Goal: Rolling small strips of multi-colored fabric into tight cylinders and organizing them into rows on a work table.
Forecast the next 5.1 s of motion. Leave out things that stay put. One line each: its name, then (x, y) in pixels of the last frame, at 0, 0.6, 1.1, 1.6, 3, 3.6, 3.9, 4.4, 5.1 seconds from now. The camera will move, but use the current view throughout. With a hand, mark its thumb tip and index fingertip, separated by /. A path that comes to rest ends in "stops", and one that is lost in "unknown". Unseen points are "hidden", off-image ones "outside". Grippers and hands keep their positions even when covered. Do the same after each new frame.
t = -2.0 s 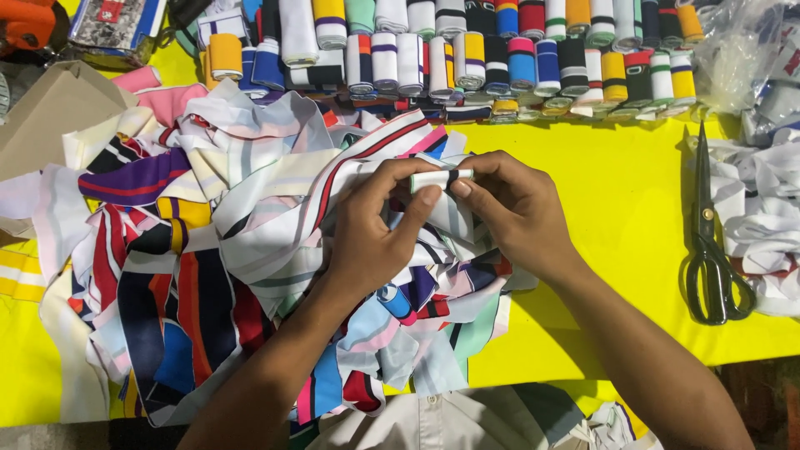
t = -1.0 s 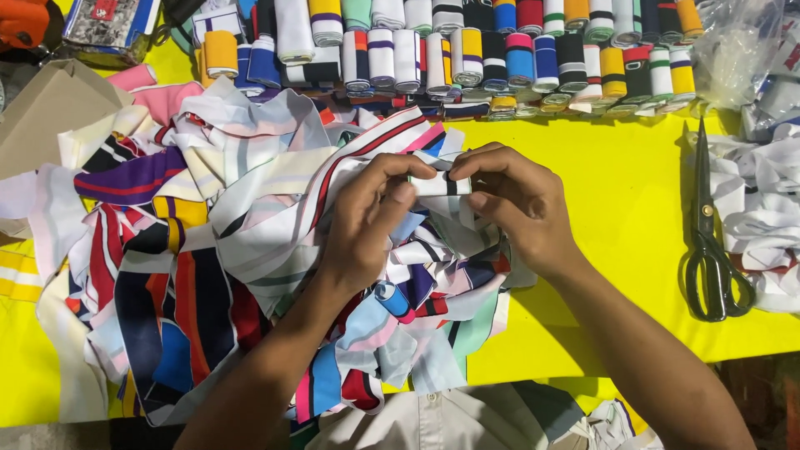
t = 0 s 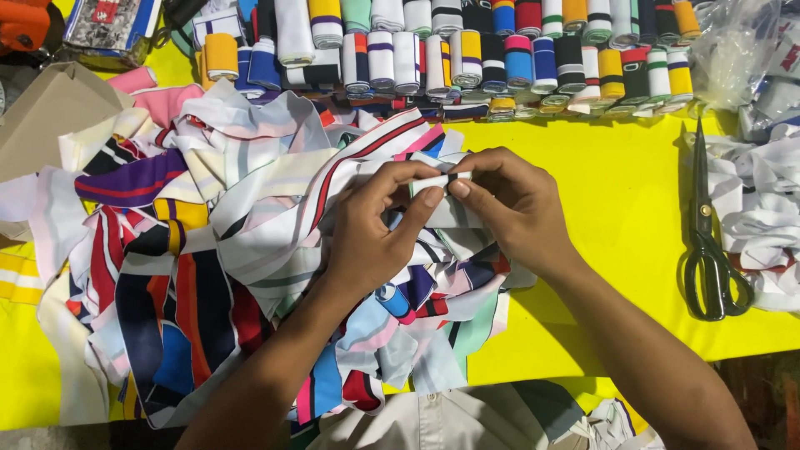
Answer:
left hand: (434, 191)/(436, 173) (424, 184)/(433, 172) (407, 184)/(435, 176) (434, 189)/(432, 158) (429, 185)/(433, 176) (428, 186)/(429, 178) (432, 188)/(434, 179) (430, 191)/(438, 180) (401, 185)/(435, 185)
right hand: (460, 186)/(453, 168) (457, 194)/(453, 169) (462, 188)/(453, 165) (461, 184)/(454, 163) (453, 187)/(440, 171) (454, 187)/(441, 174) (455, 192)/(442, 180) (457, 185)/(445, 173) (469, 185)/(459, 167)

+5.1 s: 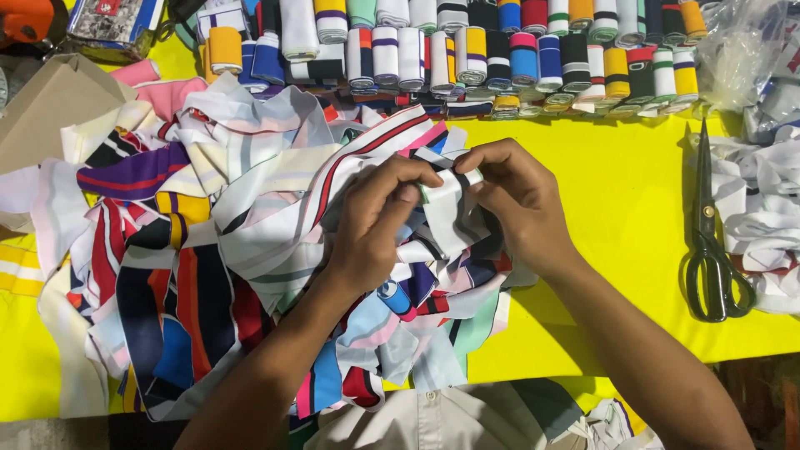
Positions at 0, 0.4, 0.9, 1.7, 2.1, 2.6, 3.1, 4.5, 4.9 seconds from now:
white fabric strip roll with black stripe: (449, 185) (442, 181) (442, 184) (443, 180) (445, 180) (441, 180) (441, 181) (434, 180) (438, 172)
left hand: (405, 181)/(439, 182) (434, 184)/(434, 166) (438, 186)/(436, 181) (432, 185)/(437, 172) (427, 184)/(433, 172) (418, 183)/(431, 160) (435, 181)/(436, 168) (433, 188)/(432, 157) (432, 181)/(436, 165)
right hand: (472, 182)/(463, 164) (459, 186)/(454, 162) (459, 187)/(448, 172) (459, 185)/(451, 164) (463, 183)/(456, 162) (461, 186)/(456, 164) (460, 185)/(450, 167) (461, 185)/(453, 167) (461, 183)/(460, 131)

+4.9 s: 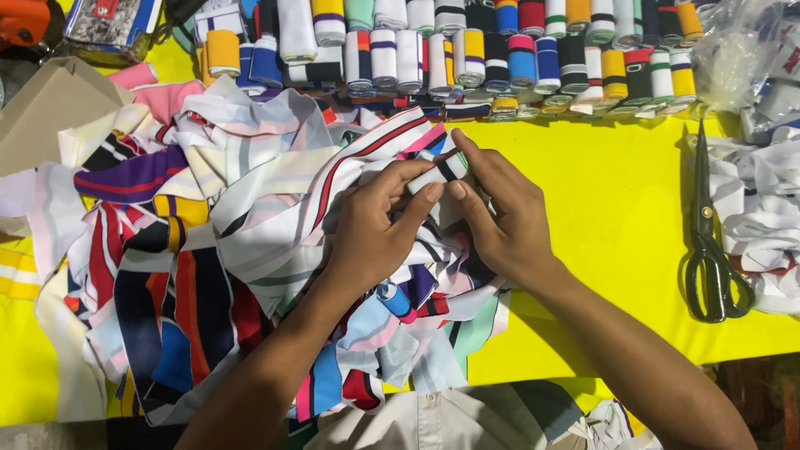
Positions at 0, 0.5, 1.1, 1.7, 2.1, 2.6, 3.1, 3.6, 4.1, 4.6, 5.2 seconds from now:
left hand: (431, 183)/(435, 166) (436, 185)/(440, 174) (434, 188)/(437, 166) (409, 183)/(436, 174) (434, 187)/(433, 171) (430, 183)/(434, 174) (430, 183)/(436, 176) (440, 190)/(440, 174) (433, 184)/(437, 168) (422, 181)/(434, 167) (434, 184)/(437, 163)
right hand: (460, 185)/(460, 133) (472, 180)/(466, 154) (461, 182)/(456, 154) (467, 191)/(457, 169) (457, 191)/(457, 158) (459, 181)/(450, 161) (460, 184)/(449, 168) (460, 189)/(452, 165) (457, 191)/(452, 163) (461, 187)/(453, 162) (459, 190)/(448, 171)

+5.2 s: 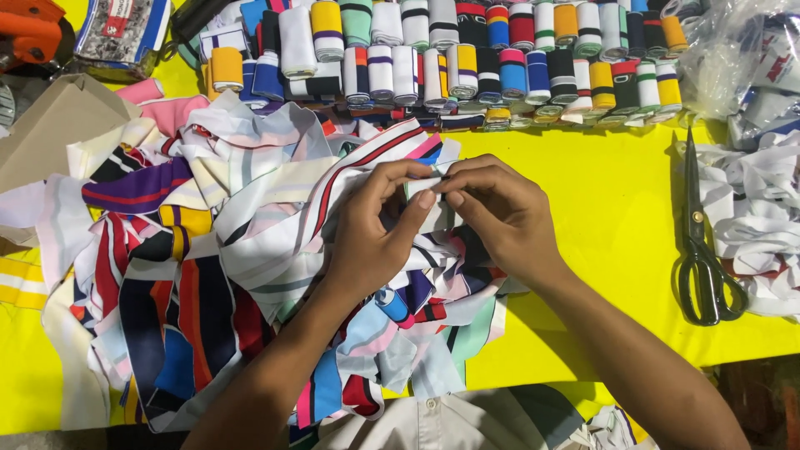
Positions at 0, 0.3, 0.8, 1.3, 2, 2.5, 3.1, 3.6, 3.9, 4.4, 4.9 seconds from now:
left hand: (428, 192)/(431, 172) (430, 191)/(430, 174) (422, 187)/(431, 180) (428, 191)/(430, 180) (424, 194)/(431, 179) (409, 192)/(425, 172) (426, 192)/(428, 181) (428, 185)/(432, 177) (427, 189)/(434, 180) (424, 189)/(432, 178) (430, 192)/(429, 175)
right hand: (453, 197)/(442, 179) (455, 190)/(445, 165) (459, 185)/(443, 158) (456, 191)/(444, 167) (452, 194)/(443, 168) (457, 190)/(444, 175) stops

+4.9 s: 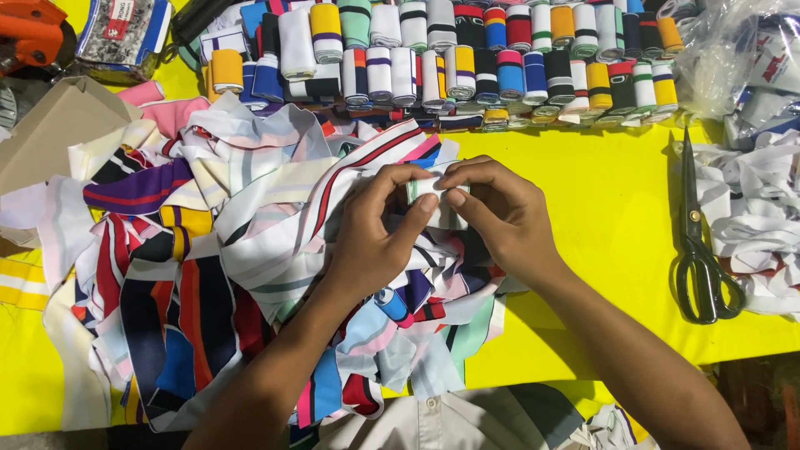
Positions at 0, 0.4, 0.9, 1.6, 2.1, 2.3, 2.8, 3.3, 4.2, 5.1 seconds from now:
left hand: (428, 193)/(428, 175) (445, 217)/(422, 163) (436, 207)/(425, 165) (424, 189)/(429, 180) (426, 189)/(441, 174) (428, 206)/(426, 158) (430, 195)/(427, 179) (434, 205)/(420, 180) (426, 195)/(433, 180) (423, 191)/(427, 177)
right hand: (453, 196)/(442, 176) (440, 201)/(427, 171) (444, 193)/(434, 170) (450, 200)/(442, 171) (456, 194)/(446, 172) (471, 193)/(455, 169) (459, 193)/(447, 171) (445, 197)/(433, 177) (457, 190)/(447, 167) (462, 190)/(448, 146)

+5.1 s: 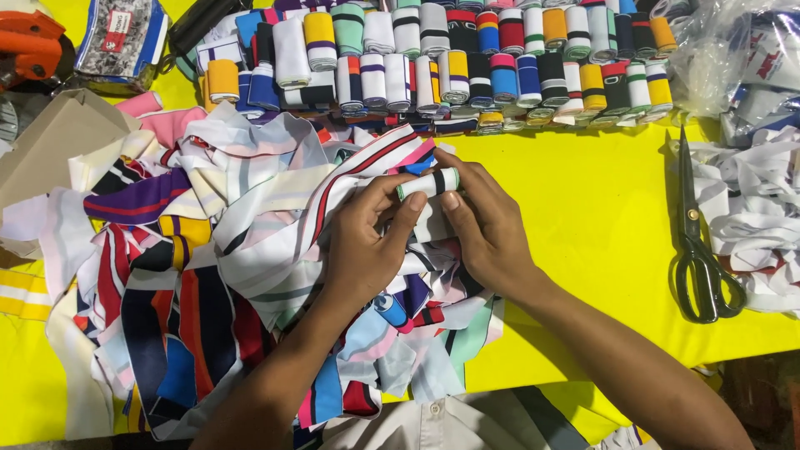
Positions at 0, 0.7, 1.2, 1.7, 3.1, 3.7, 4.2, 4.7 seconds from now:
right hand: (456, 195)/(441, 152) (452, 201)/(437, 179) (448, 207)/(438, 181) (452, 199)/(444, 175) (449, 199)/(440, 174) (449, 197)/(440, 172) (446, 201)/(438, 174) (445, 202)/(436, 177)

